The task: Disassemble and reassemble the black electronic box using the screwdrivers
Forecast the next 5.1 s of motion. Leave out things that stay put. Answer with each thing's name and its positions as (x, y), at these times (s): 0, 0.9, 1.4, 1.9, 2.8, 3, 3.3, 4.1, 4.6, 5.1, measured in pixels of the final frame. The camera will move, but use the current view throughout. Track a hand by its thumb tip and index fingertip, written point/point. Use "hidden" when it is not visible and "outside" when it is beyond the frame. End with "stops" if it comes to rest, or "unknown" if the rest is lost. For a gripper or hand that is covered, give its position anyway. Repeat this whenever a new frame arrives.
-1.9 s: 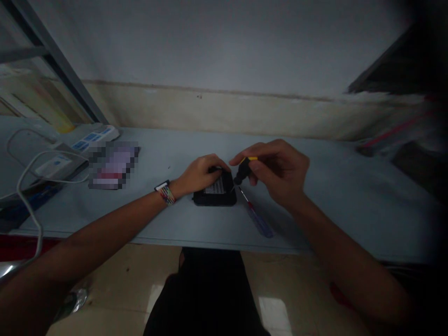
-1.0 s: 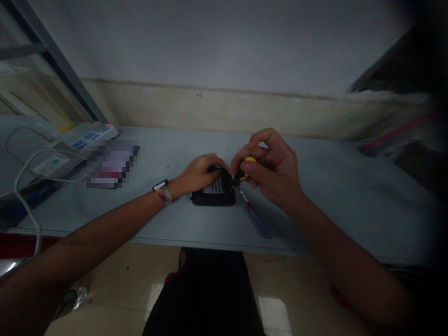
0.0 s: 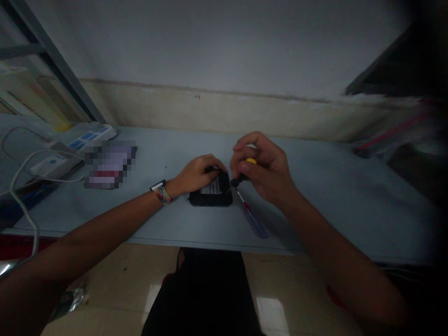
black and yellow screwdriver: (239, 177) (241, 173) (238, 174) (243, 170) (243, 172) (240, 173) (245, 171) (240, 170) (241, 170) (244, 169)
right hand: (234, 166)/(238, 154) (244, 162)/(231, 166) (238, 171)/(237, 160) (238, 170)/(236, 158) (233, 179)/(244, 159) (235, 175)/(237, 161) (251, 164)/(230, 162) (243, 169)/(226, 156) (233, 176)/(239, 159) (248, 162)/(229, 154)

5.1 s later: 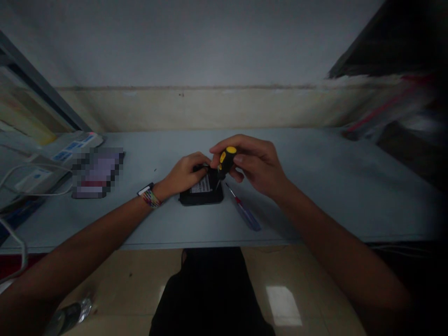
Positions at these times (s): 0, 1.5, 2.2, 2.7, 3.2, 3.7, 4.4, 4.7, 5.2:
black and yellow screwdriver: (225, 163) (219, 168) (222, 166) (222, 167) (223, 167) (220, 168) (226, 164) (228, 163) (228, 152)
right hand: (228, 156)/(210, 150) (220, 166)/(207, 155) (225, 155)/(209, 154) (211, 171)/(224, 153) (224, 161)/(210, 152) (215, 166)/(214, 154) (227, 159)/(214, 148) (229, 156)/(217, 146) (230, 135)/(228, 129)

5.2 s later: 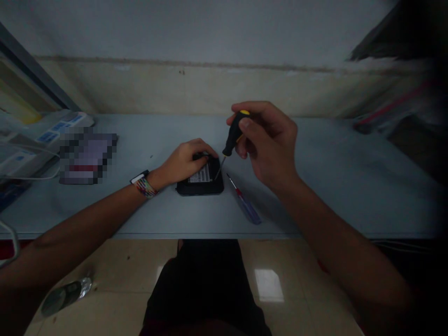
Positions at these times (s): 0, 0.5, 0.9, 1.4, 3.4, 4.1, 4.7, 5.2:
black and yellow screwdriver: (233, 137) (212, 149) (206, 152) (177, 162) (178, 162) (183, 159) (176, 163) (179, 155)
left hand: (206, 158)/(218, 158) (209, 159)/(212, 163) (211, 159)/(212, 163) (213, 160)/(210, 157) (210, 163)/(210, 155) (214, 161)/(210, 159) stops
right hand: (238, 116)/(235, 110) (219, 137)/(213, 125) (210, 142)/(206, 130) (169, 153)/(167, 149) (175, 154)/(182, 175) (180, 166)/(187, 144) (181, 154)/(187, 165) (170, 169)/(184, 141)

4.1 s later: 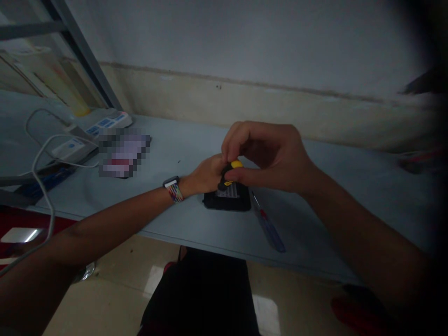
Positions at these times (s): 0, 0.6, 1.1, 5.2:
right hand: (223, 184)/(233, 164) (233, 175)/(231, 184) (223, 188)/(232, 160) (228, 181)/(208, 171)

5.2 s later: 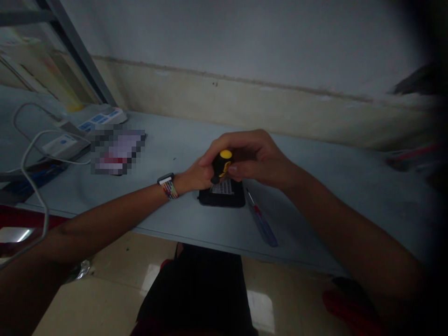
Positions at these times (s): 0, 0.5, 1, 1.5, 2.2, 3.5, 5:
black and yellow screwdriver: (221, 167) (224, 165) (258, 162) (258, 176) (250, 181) stops
screwdriver with clear blue and red handle: (262, 222) (262, 222) (262, 222) (262, 222) (268, 256) (213, 251) (219, 247)
left hand: (234, 175)/(230, 168) (234, 173)/(232, 173) (229, 169)/(240, 171) (225, 168)/(239, 170) (223, 167)/(235, 167) (224, 166)/(235, 167) (210, 206)/(234, 168)
right hand: (221, 176)/(201, 167) (226, 169)/(207, 163) (237, 152)/(230, 145) (256, 170)/(257, 165) (256, 225)/(250, 223) (225, 213)/(225, 219) (216, 227)/(212, 225)

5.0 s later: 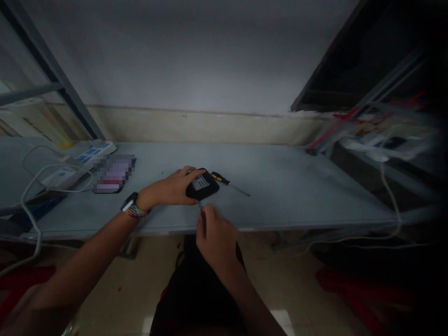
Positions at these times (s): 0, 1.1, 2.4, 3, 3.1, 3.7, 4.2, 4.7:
black electronic box with white label: (202, 185) (202, 184) (201, 184) (202, 184) (202, 184) (201, 186) (198, 195) (197, 194)
screwdriver with clear blue and red handle: (202, 214) (216, 210) (220, 211) (216, 203) (216, 202) (236, 203) (239, 208) (242, 213)
left hand: (196, 201)/(208, 170) (196, 199)/(207, 171) (195, 200)/(205, 172) (196, 199)/(206, 172) (196, 199)/(206, 172) (195, 203)/(204, 173) (189, 214)/(202, 180) (189, 213)/(202, 181)
right hand: (203, 217)/(201, 216) (214, 211)/(212, 211) (216, 208)/(214, 209) (218, 205)/(213, 207) (220, 206)/(213, 207) (234, 201)/(232, 201) (208, 206)/(205, 177) (205, 208)/(198, 176)

